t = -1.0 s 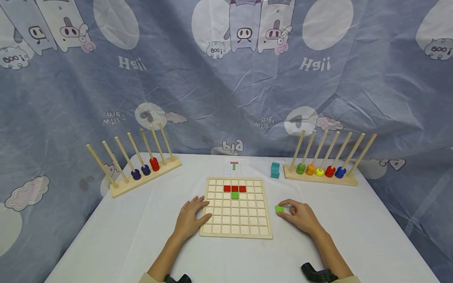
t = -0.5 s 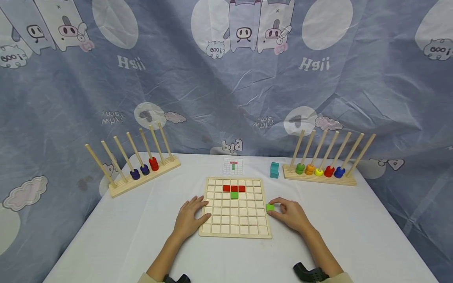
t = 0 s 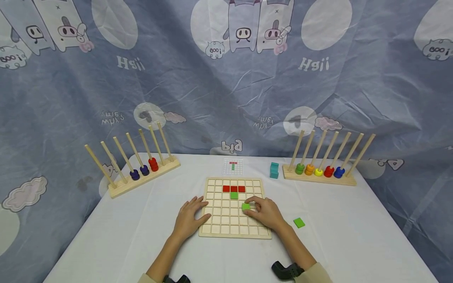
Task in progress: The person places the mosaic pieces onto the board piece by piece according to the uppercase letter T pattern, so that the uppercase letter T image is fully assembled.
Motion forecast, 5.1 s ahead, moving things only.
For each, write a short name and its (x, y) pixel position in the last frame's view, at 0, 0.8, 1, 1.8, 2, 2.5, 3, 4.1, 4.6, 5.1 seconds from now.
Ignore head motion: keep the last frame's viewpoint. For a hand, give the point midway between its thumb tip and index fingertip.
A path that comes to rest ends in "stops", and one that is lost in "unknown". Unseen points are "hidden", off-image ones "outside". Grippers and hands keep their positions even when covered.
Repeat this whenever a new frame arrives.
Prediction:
green square mosaic tile: (246, 207) (234, 202) stops
right hand: (249, 208) (238, 203) (239, 203) (238, 203) (238, 204) (239, 203) (238, 203) (251, 208) (283, 218) (301, 222)

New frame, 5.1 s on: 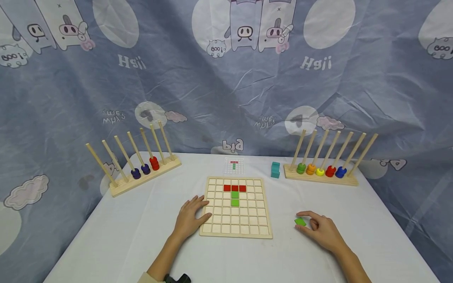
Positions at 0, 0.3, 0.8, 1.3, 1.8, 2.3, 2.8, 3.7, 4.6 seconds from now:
green square mosaic tile: (300, 222) (300, 223) (300, 223) (300, 223) (301, 223) (301, 223) (294, 216) (238, 209) (235, 209)
right hand: (302, 222) (302, 222) (302, 223) (303, 224) (306, 225) (307, 225) (300, 217) (243, 210) (239, 211)

